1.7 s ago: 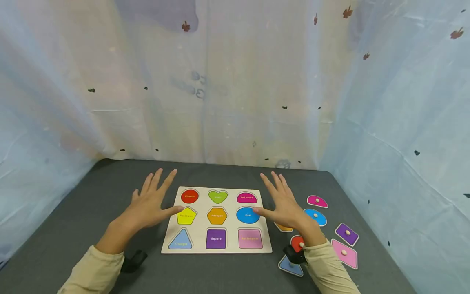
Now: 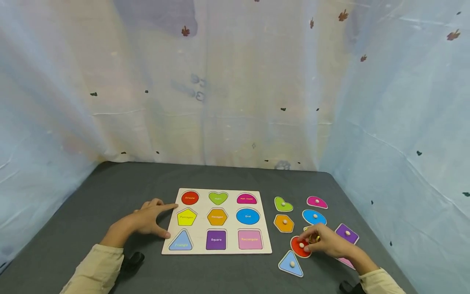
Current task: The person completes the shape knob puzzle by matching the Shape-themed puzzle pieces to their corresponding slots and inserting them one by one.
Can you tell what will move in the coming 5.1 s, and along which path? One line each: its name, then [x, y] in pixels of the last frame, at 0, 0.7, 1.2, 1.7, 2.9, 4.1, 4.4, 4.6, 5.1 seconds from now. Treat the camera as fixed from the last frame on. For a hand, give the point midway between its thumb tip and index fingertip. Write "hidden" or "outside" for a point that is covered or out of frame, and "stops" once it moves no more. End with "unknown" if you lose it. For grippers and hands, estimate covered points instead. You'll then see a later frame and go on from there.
red circle puzzle piece: [300, 247] [298, 240] [276, 225] [256, 213] [214, 198] [189, 197] stops
right hand: [299, 248] [297, 243] [274, 226] [254, 215] [210, 199] [186, 197] stops

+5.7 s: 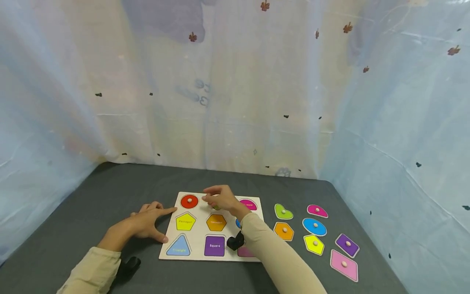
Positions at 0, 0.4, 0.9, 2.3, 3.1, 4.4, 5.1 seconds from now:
green heart puzzle piece: [283, 212] [283, 212] [283, 212] [282, 212] [282, 213] [266, 202] [248, 198]
right hand: [200, 196] [225, 187] [244, 186] [279, 211] [280, 214] [265, 202] [247, 198]

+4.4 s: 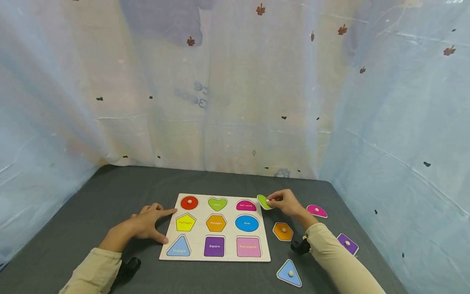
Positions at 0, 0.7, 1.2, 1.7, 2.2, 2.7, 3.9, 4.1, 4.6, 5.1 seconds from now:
green heart puzzle piece: [266, 202] [248, 198] [233, 196] [224, 197] [218, 201] stops
right hand: [265, 203] [247, 199] [232, 196] [222, 197] [216, 201] [215, 203] [220, 201] [223, 200] [226, 200] [231, 199]

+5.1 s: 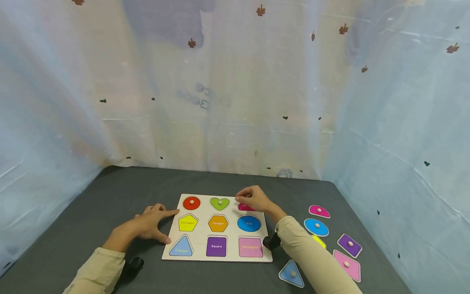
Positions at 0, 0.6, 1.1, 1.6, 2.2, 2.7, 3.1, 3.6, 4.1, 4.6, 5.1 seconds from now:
magenta semicircle puzzle piece: [319, 212] [319, 212] [319, 212] [319, 212] [319, 212] [319, 212] [319, 212] [318, 211] [318, 211] [309, 204] [296, 202]
right hand: [233, 199] [245, 201] [262, 202] [275, 204] [292, 207] [304, 207] [314, 210] [317, 212] [317, 211] [308, 205] [294, 203]

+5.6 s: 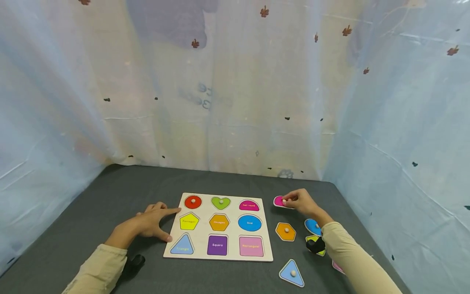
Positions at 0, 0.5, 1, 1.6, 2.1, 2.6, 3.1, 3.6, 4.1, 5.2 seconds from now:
magenta semicircle puzzle piece: [283, 203] [268, 203] [256, 203] [249, 204] stops
right hand: [281, 202] [265, 203] [254, 203] [246, 204] [245, 205] [246, 204] [254, 202] [266, 204] [277, 208] [301, 226]

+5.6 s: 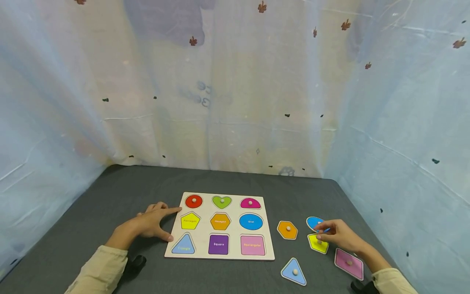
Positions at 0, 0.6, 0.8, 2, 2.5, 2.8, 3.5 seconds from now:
yellow pentagon puzzle piece: [318, 243] [318, 243] [318, 242] [306, 232] [293, 228] [283, 226] [265, 225]
right hand: [313, 234] [317, 244] [317, 244] [305, 231] [292, 227] [282, 226] [263, 226]

